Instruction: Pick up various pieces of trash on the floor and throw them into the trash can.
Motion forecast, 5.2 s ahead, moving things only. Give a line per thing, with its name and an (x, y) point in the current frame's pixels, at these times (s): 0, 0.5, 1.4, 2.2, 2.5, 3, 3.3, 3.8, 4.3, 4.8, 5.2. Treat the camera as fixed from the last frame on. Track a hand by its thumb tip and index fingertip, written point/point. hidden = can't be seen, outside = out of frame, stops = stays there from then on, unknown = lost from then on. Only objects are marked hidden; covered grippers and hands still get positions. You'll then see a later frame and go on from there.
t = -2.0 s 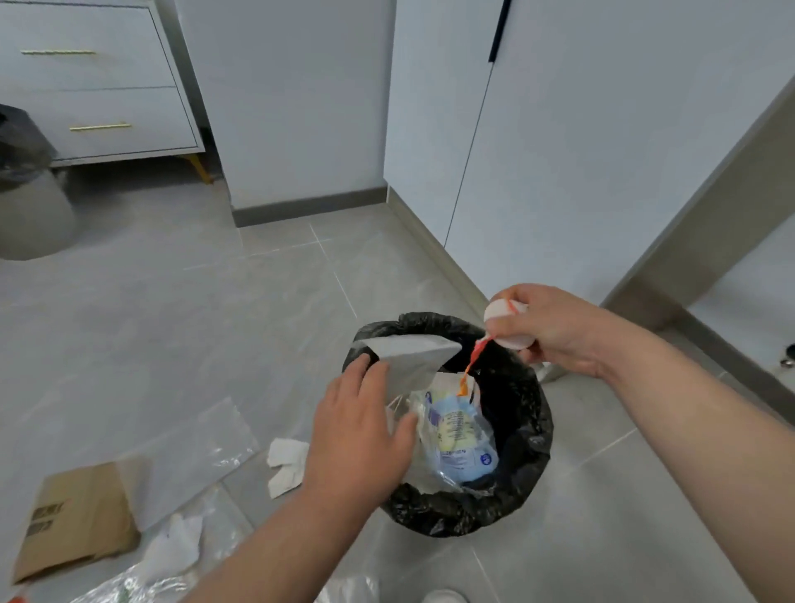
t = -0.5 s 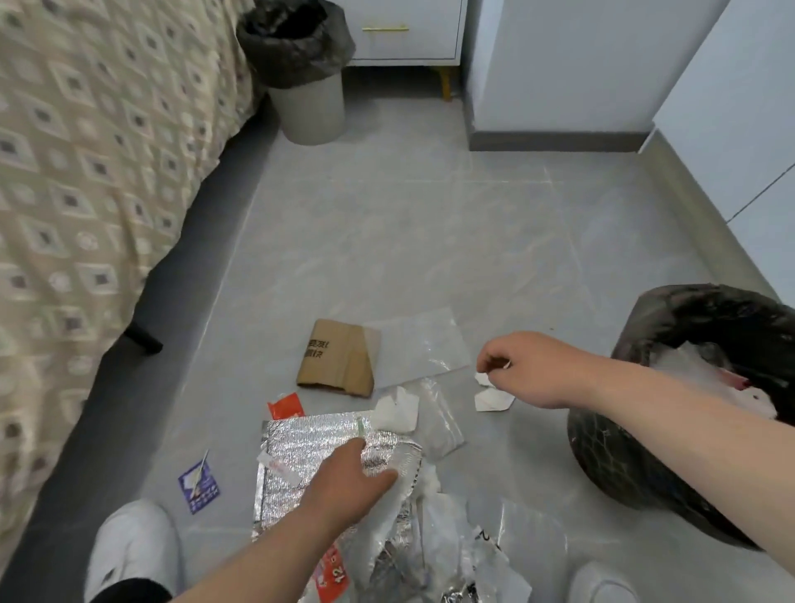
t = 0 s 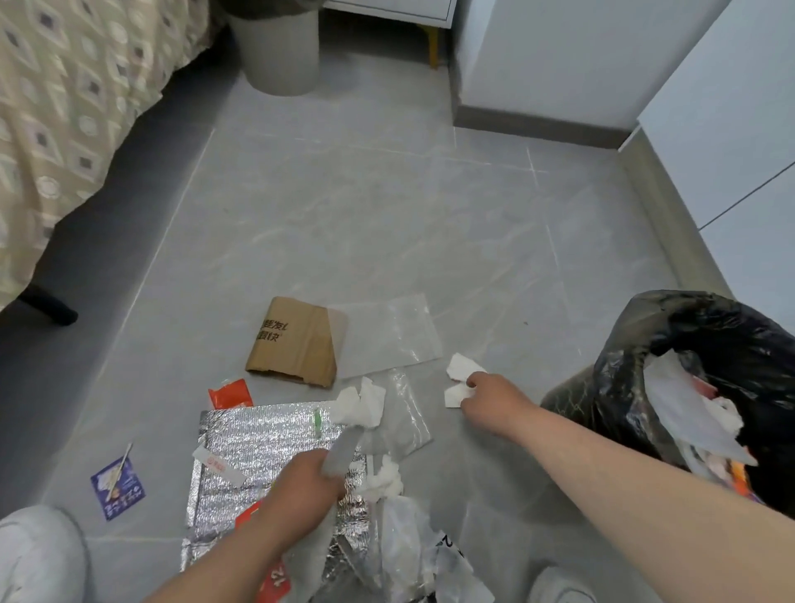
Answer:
folded white paper scrap: (461, 380) (448, 412) (420, 428) outside outside outside hidden hidden hidden hidden hidden
white tissue piece: (359, 404) (359, 404) (348, 382) (790, 418) (792, 459) hidden hidden hidden hidden hidden hidden
small clear plastic bag: (401, 416) (401, 416) (403, 398) outside outside (695, 390) hidden hidden hidden hidden hidden
brown cardboard piece: (296, 341) (296, 341) (296, 341) (296, 341) (296, 341) (296, 341) (296, 341) (296, 341) (284, 373) (285, 373) (273, 339)
red snack wrapper: (231, 395) (231, 395) (231, 395) (231, 395) (231, 395) (231, 395) (231, 395) (223, 381) (245, 420) (259, 406) (271, 393)
flat clear plastic bag: (385, 334) (385, 334) (385, 334) (385, 334) (385, 334) (385, 334) (385, 334) (385, 334) (385, 334) (385, 334) (398, 349)
left hand: (342, 473)/(338, 486) (326, 426)/(314, 425) (355, 388)/(350, 405) outside/(776, 417) (742, 480)/(670, 360) (712, 456)/(636, 348) (324, 357)/(301, 324) (214, 395)/(201, 400) (228, 383)/(226, 394) (283, 396)/(275, 382) (271, 359)/(264, 349)
right hand: (473, 398)/(464, 386) (452, 416)/(451, 410) (421, 432)/(421, 434) outside outside (684, 412)/(684, 372) (589, 325)/(581, 292) (354, 354)/(349, 328) (298, 408)/(296, 385) (308, 394)/(305, 378) (371, 382)/(379, 364)

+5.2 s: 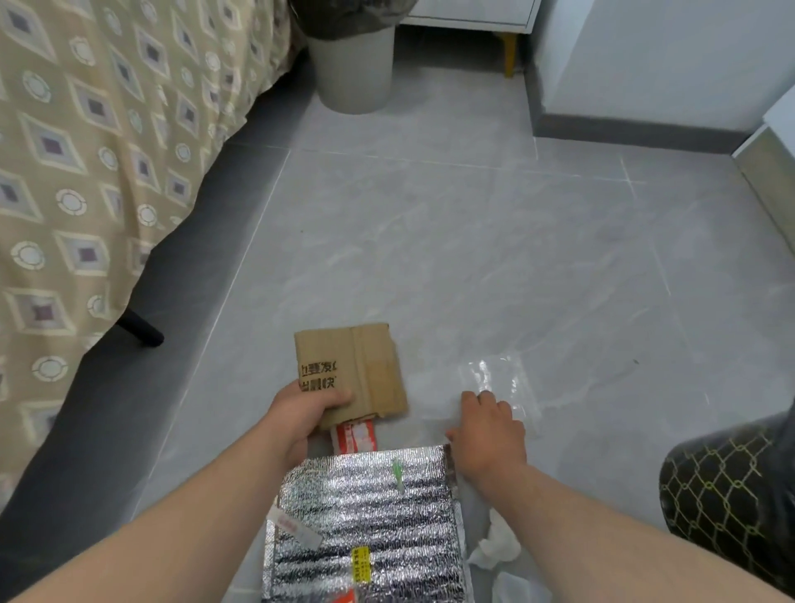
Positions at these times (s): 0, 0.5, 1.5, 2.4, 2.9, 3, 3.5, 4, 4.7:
brown cardboard piece: (352, 372) (361, 241) outside outside stops
red snack wrapper: (354, 436) (437, 335) outside outside stops
flat clear plastic bag: (487, 388) (571, 300) outside outside outside outside outside stops
small purple packet: (194, 511) (194, 511) (194, 511) (194, 511) (194, 511) (194, 511) (194, 511) (205, 512) (221, 514)
left hand: (353, 397)/(345, 384) (374, 272)/(359, 253) outside outside outside/(783, 368) (703, 471)/(626, 361) outside (221, 501)/(206, 496) (227, 501)/(220, 507)
right hand: (458, 425)/(465, 404) (616, 339)/(642, 353) outside outside outside outside/(777, 447) outside (543, 595)/(533, 575) (509, 536)/(496, 544)

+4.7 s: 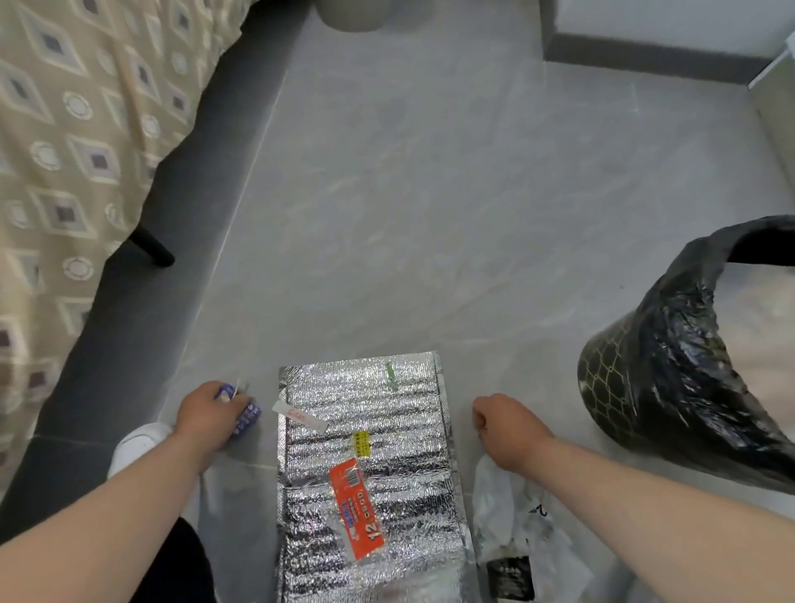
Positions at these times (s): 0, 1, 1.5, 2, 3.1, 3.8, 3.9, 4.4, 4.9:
small purple packet: (240, 410) (794, 366) (764, 379) stops
crumpled white tissue: hidden outside (781, 374) (782, 411) (782, 411) (782, 411) (782, 411) hidden hidden
silver foil insulated bag: (370, 479) (370, 479) (370, 479) (370, 479) (380, 473) (407, 403) (395, 369) (615, 158) outside
clear wrapper with red 12 label: (356, 507) (356, 507) (356, 507) (356, 507) (356, 480) (347, 363) (331, 335) (411, 144) outside
crumpled white packaging with black label: (522, 535) (522, 535) (522, 535) (522, 535) (506, 525) (561, 477) (564, 477) (777, 513) outside
foil strip with yellow sticker: hidden hidden hidden hidden hidden (487, 498) (486, 456) hidden hidden
left hand: (246, 396)/(240, 401) outside (469, 316)/(479, 327) (341, 508)/(311, 395) (335, 454)/(329, 453) (317, 368)/(319, 361) (300, 351)/(301, 341) (389, 206)/(397, 185) outside
right hand: (492, 426)/(481, 430) outside outside (555, 407)/(521, 388) (539, 501)/(533, 505) (584, 441)/(584, 441) (585, 441)/(591, 442) (779, 438)/outside outside

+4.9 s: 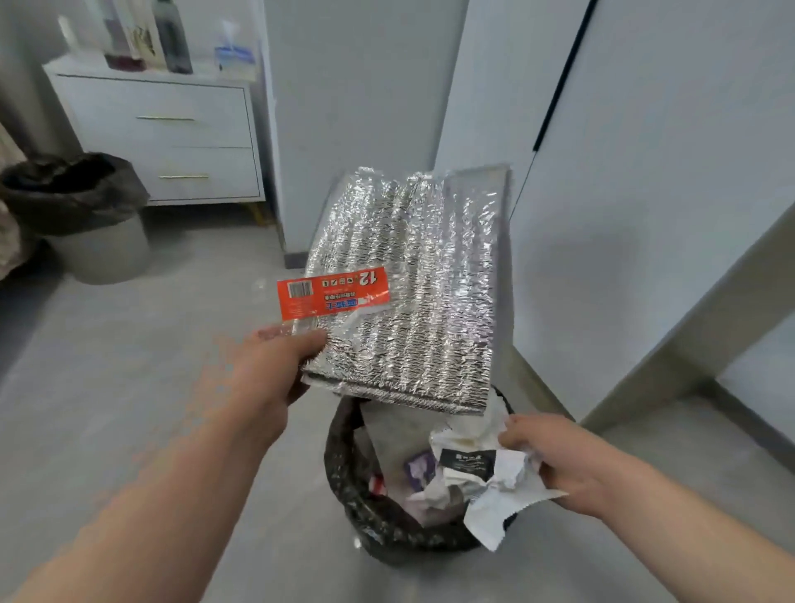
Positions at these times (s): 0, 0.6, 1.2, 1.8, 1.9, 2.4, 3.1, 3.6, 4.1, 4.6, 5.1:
silver foil insulated bag: (407, 288) (454, 439) (447, 460) (442, 421) stops
clear wrapper with red 12 label: (333, 293) (433, 450) (434, 487) (425, 474) (425, 474) (425, 474) (425, 474) (425, 474) (425, 474) (425, 474) hidden
crumpled white packaging with black label: (482, 472) (541, 477) (539, 405) (465, 408) (437, 415) (401, 477) (407, 464) stops
foil strip with yellow sticker: hidden (551, 375) (549, 406) (547, 442) (546, 448) (527, 431) stops
translucent bag and white tissue strip: outside outside outside outside outside outside outside outside outside outside (321, 518)
left hand: (328, 336)/(318, 323) (388, 450)/(372, 395) (393, 488)/(364, 429) (383, 530)/(353, 403) (391, 518)/(352, 403) (385, 509)/(347, 409) (133, 584)/(149, 530) (145, 576)/(152, 577) outside outside (198, 474)/(212, 468)
right hand: (501, 453)/(490, 442) (558, 455)/(564, 438) (555, 386)/(556, 373) (476, 391)/(468, 365) (442, 411)/(433, 382) (371, 515)/(394, 492) (303, 492)/(306, 508) outside outside outside (355, 491)/(346, 498)

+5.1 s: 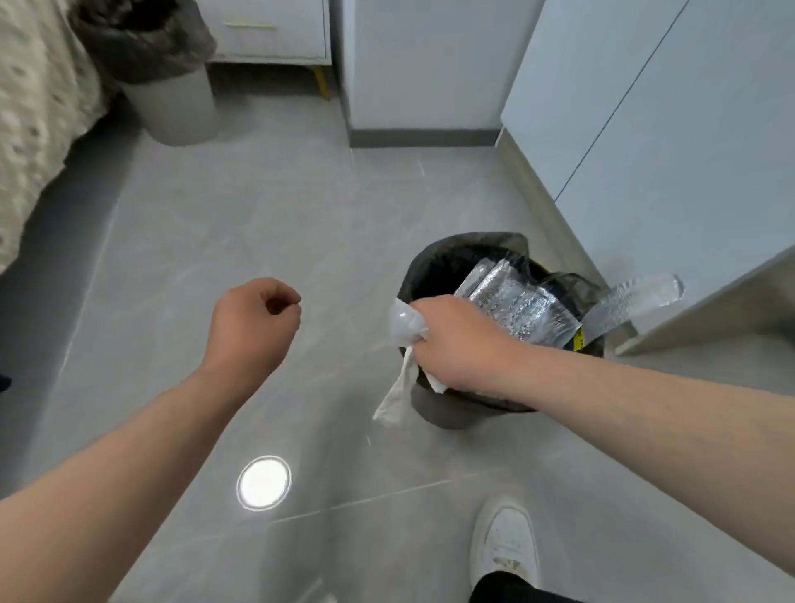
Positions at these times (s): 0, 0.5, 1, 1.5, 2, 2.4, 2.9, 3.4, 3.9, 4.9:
black patterned trash can with black liner: (497, 326) (497, 326) (497, 326) (497, 326) (497, 326) (497, 326) (497, 326) (497, 326) (497, 326) (450, 330)
translucent bag and white tissue strip: (402, 354) (573, 270) (470, 336) (451, 344) (460, 346) (467, 348) (467, 348) (467, 348) (467, 348) hidden
crinkled clear zip bag: outside outside outside outside outside outside outside (306, 426) (477, 270) (446, 334)
left hand: (292, 306)/(304, 302) (493, 341)/(469, 290) (471, 373)/(418, 284) (465, 374)/(423, 285) (304, 507)/(287, 461) outside outside (255, 441)/(254, 442) (429, 278)/(430, 255) (356, 307)/(351, 313)
right hand: (432, 341)/(424, 345) (577, 275)/(576, 265) (474, 340)/(483, 291) (449, 348)/(461, 313) (355, 350)/(357, 323) (339, 468)/(331, 433) (343, 431)/(334, 397) (363, 336)/(355, 326) (561, 271)/(570, 248) (535, 294)/(521, 268)

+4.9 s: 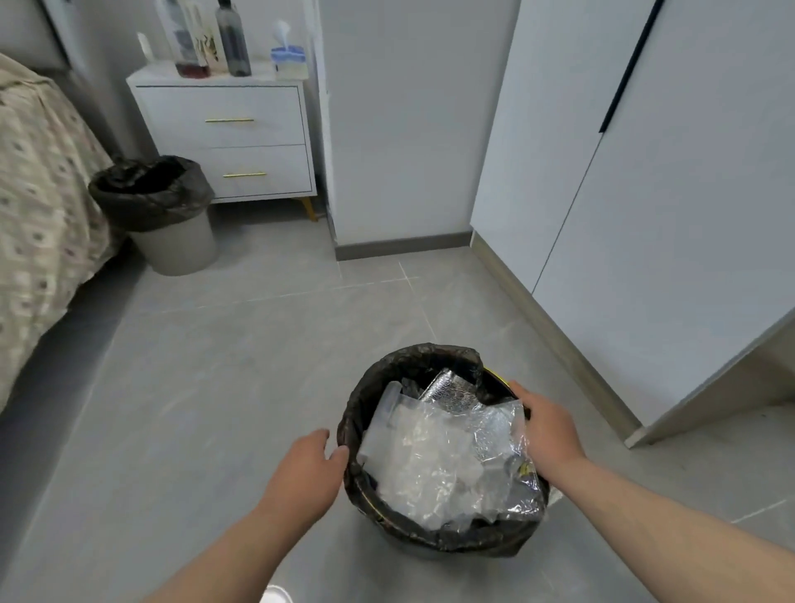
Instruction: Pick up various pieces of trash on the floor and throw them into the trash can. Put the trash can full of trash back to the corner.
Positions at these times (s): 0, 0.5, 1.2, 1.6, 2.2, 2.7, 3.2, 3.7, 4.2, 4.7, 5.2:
black patterned trash can with black liner: (441, 450) (361, 403) hidden hidden hidden hidden hidden outside outside outside outside
left hand: (339, 440)/(335, 444) (265, 393)/(272, 396) unknown
right hand: (521, 404)/(504, 376) (435, 374)/(407, 346) unknown

